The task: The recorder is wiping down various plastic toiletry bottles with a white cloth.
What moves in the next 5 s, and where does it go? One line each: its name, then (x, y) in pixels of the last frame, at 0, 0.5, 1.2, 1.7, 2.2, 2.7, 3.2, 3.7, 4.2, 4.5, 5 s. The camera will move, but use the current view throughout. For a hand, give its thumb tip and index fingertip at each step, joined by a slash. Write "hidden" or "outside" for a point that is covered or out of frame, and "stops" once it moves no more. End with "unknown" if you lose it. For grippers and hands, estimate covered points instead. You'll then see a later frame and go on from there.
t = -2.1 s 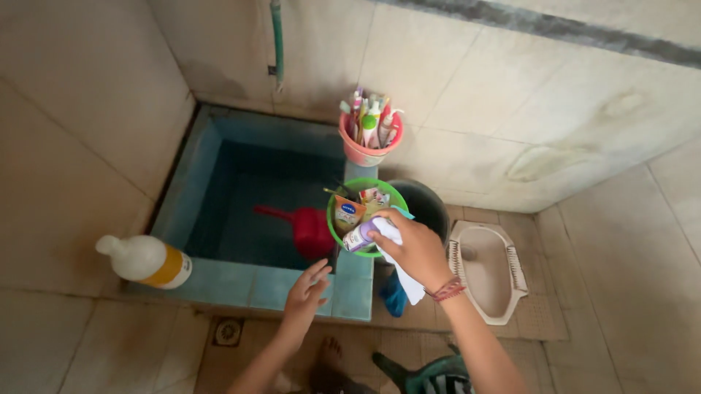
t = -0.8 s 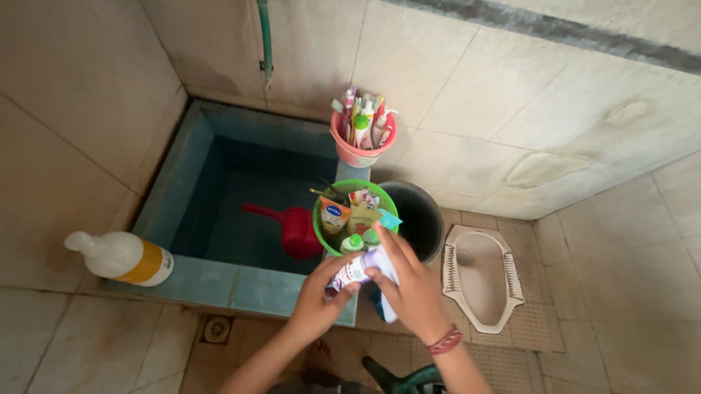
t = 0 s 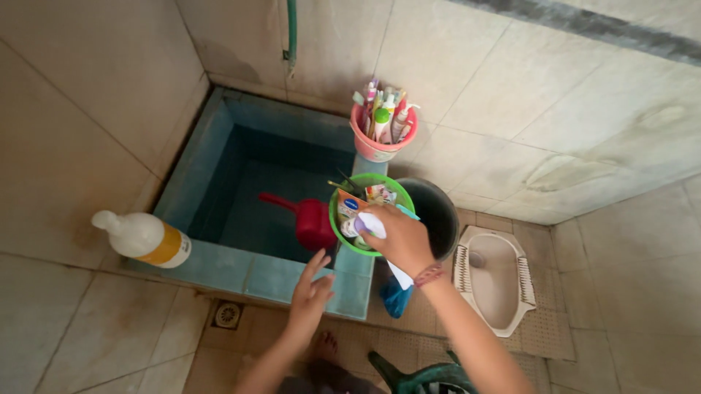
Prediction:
white cloth: (386, 247) (402, 246) (366, 230) (349, 260) (240, 268) (191, 259) (178, 269) (183, 331) outside outside outside
white pump bottle with yellow label: (148, 240) (148, 240) (148, 240) (148, 240) (148, 240) (146, 248) (135, 254) (163, 299) (359, 346) (424, 388) outside
left hand: (332, 277)/(320, 253) (325, 282)/(321, 266) (327, 282)/(328, 264) (320, 286)/(319, 268) (230, 300)/(229, 278) (167, 321)/(168, 301) (184, 317)/(172, 296) (221, 314)/(172, 257) (372, 385)/(359, 304) outside/(426, 339) outside/(453, 393)
right hand: (360, 231)/(362, 212) (349, 233)/(351, 216) (372, 228)/(353, 224) (333, 245)/(325, 235) (201, 246)/(195, 230) (143, 247)/(146, 217) (136, 254)/(133, 231) (147, 323)/(127, 283) (377, 351)/(380, 313) (459, 392)/(479, 333) outside

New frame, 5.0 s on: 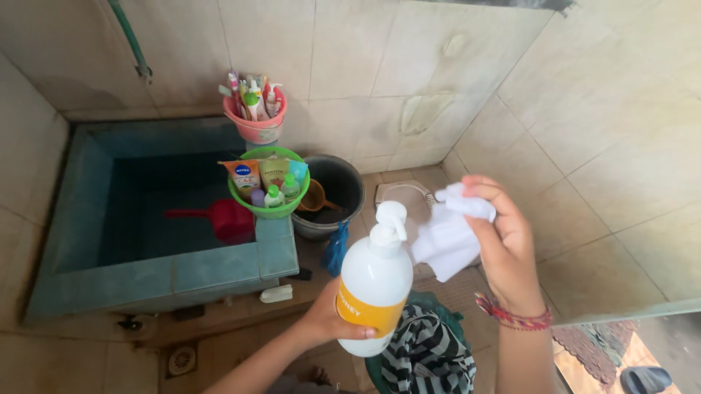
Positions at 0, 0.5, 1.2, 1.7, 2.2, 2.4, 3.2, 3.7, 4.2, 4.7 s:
white cloth: (449, 233) (394, 231) (410, 237) (416, 240) (413, 238) (407, 247) (400, 274) (393, 265) (391, 255) (374, 239)
white pump bottle with yellow label: (373, 290) (383, 309) (384, 319) (383, 320) (384, 321) (383, 324) (386, 335) (385, 331) (388, 329) (383, 322)
left hand: (371, 334)/(379, 274) (374, 348)/(389, 287) (375, 355)/(390, 299) (373, 357)/(389, 302) (375, 361)/(390, 305) (374, 364)/(389, 301) (374, 373)/(392, 310) (374, 369)/(390, 307) (378, 369)/(394, 308) (370, 355)/(391, 303)
right hand: (468, 219)/(462, 195) (425, 253)/(407, 228) (416, 242)/(417, 215) (421, 249)/(425, 222) (425, 253)/(437, 232) (409, 285)/(412, 233) (447, 254)/(410, 256) (444, 244)/(407, 238) (437, 222)/(409, 229) (416, 256)/(399, 217)

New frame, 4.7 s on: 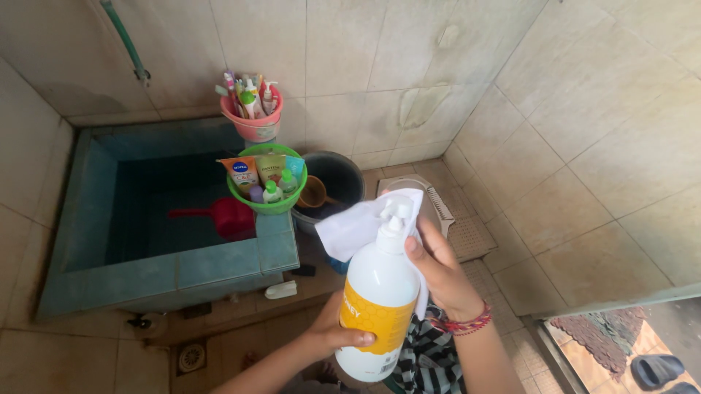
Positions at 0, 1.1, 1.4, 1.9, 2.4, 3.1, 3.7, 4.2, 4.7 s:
white cloth: (367, 224) (376, 225) (363, 225) (373, 228) (363, 242) (363, 219) (391, 227) (395, 216) (398, 238)
white pump bottle with yellow label: (380, 304) (382, 297) (379, 302) (381, 295) (378, 305) (369, 291) (365, 289) (369, 290) (363, 275)
left hand: (369, 337)/(387, 287) (379, 331)/(387, 280) (367, 333)/(384, 281) (382, 328)/(383, 275) (361, 327)/(379, 289) (372, 319)/(371, 281) (354, 305)/(368, 276) (367, 311)/(378, 282) (360, 290)/(363, 256)
right hand: (408, 237)/(390, 202) (388, 242)/(390, 206) (404, 237)/(394, 221) (376, 235)/(371, 218) (385, 234)/(369, 211) (370, 227)/(368, 208) (414, 228)/(388, 220) (395, 229)/(400, 193) (395, 253)/(405, 217)

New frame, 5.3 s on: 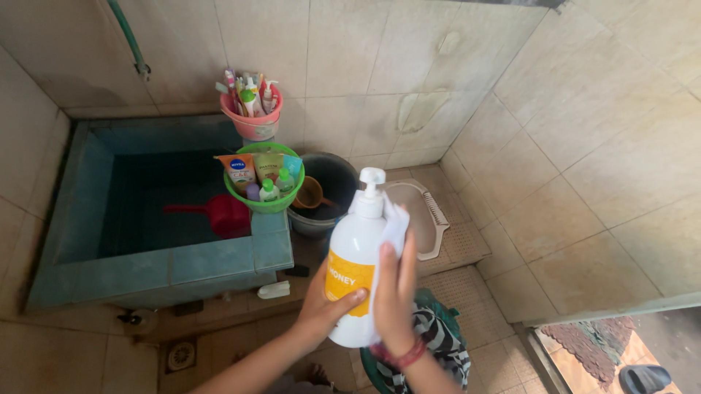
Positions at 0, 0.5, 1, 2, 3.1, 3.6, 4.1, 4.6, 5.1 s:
white cloth: (395, 228) (392, 202) (385, 241) (401, 236) (401, 252) (400, 260) (376, 250) (412, 236) (362, 234)
white pump bottle with yellow label: (358, 271) (362, 272) (361, 270) (372, 288) (353, 283) (350, 279) (355, 283) (363, 281) (359, 277)
left hand: (364, 292)/(351, 249) (365, 287)/(359, 255) (361, 286)/(355, 254) (370, 311)/(371, 259) (338, 298)/(358, 267) (339, 289)/(354, 268) (349, 299)/(358, 270) (348, 294)/(364, 267) (360, 287)/(361, 261)
right hand: (388, 248)/(400, 217) (393, 208)/(396, 180) (376, 254)/(399, 212) (394, 236)/(384, 198) (385, 260)/(389, 233) (387, 249)/(377, 228) (373, 271)/(359, 249) (412, 244)/(391, 229) (356, 274)/(340, 229)

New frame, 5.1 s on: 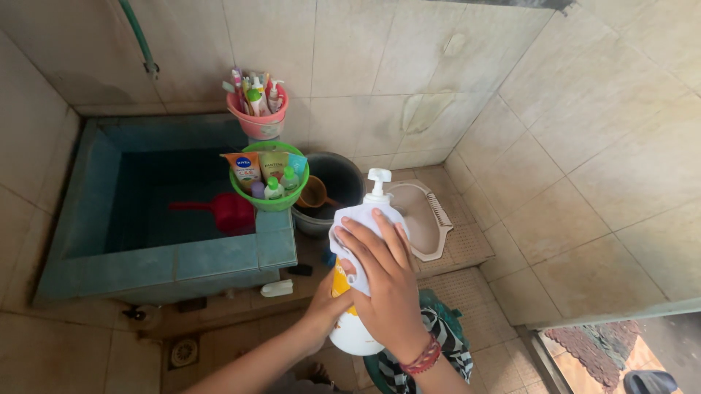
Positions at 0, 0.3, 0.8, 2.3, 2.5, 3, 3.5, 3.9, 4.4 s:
white cloth: (364, 235) (406, 234) (369, 232) (417, 237) (420, 240) (446, 227) (430, 233) (425, 234) (446, 232)
white pump bottle with yellow label: (360, 278) (362, 280) (385, 301) (371, 270) (376, 271) (395, 279) (381, 273) (382, 270) (391, 276)
left hand: (361, 288)/(362, 262) (350, 286)/(367, 272) (359, 322)/(387, 283) (361, 291)/(367, 264) (372, 303)/(365, 253) (356, 300)/(371, 251) (367, 294)/(371, 260) (380, 305)/(369, 248) (359, 299)/(375, 264)
right hand: (357, 275)/(341, 230) (397, 255)/(396, 221) (418, 230)/(385, 227) (401, 249)/(396, 211) (375, 256)/(388, 217) (416, 256)/(409, 198) (408, 248)/(407, 217) (383, 251)/(393, 215) (430, 248)/(409, 223)

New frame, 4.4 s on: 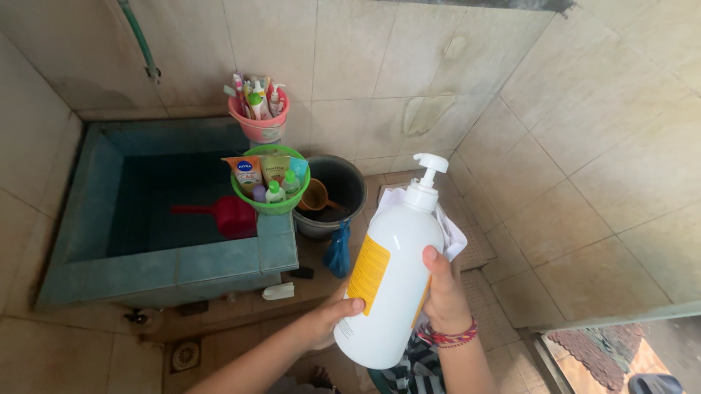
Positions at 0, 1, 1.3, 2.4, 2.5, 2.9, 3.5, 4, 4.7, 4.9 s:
white cloth: (447, 234) (444, 248) (440, 244) (438, 277) (441, 264) (441, 248) (400, 255) (384, 248) (429, 243) (364, 260)
white pump bottle with yellow label: (392, 279) (390, 290) (387, 285) (379, 292) (380, 291) (389, 297) (377, 286) (374, 288) (388, 308) (383, 314)
left hand: (361, 302)/(376, 267) (373, 325)/(384, 262) (364, 300)/(377, 266) (362, 312)/(370, 271) (359, 311)/(373, 274) (363, 325)/(381, 270) (367, 303)/(369, 261) (368, 300)/(369, 266) (359, 316)/(383, 294) (352, 320)/(382, 290)
right hand: (431, 251)/(410, 226) (404, 271)/(411, 214) (406, 273)/(403, 215) (448, 275)/(410, 255) (459, 260)/(424, 243) (452, 251)/(419, 240) (409, 286)/(391, 243) (373, 272)/(358, 250) (421, 263)/(390, 222) (427, 289)/(378, 242)

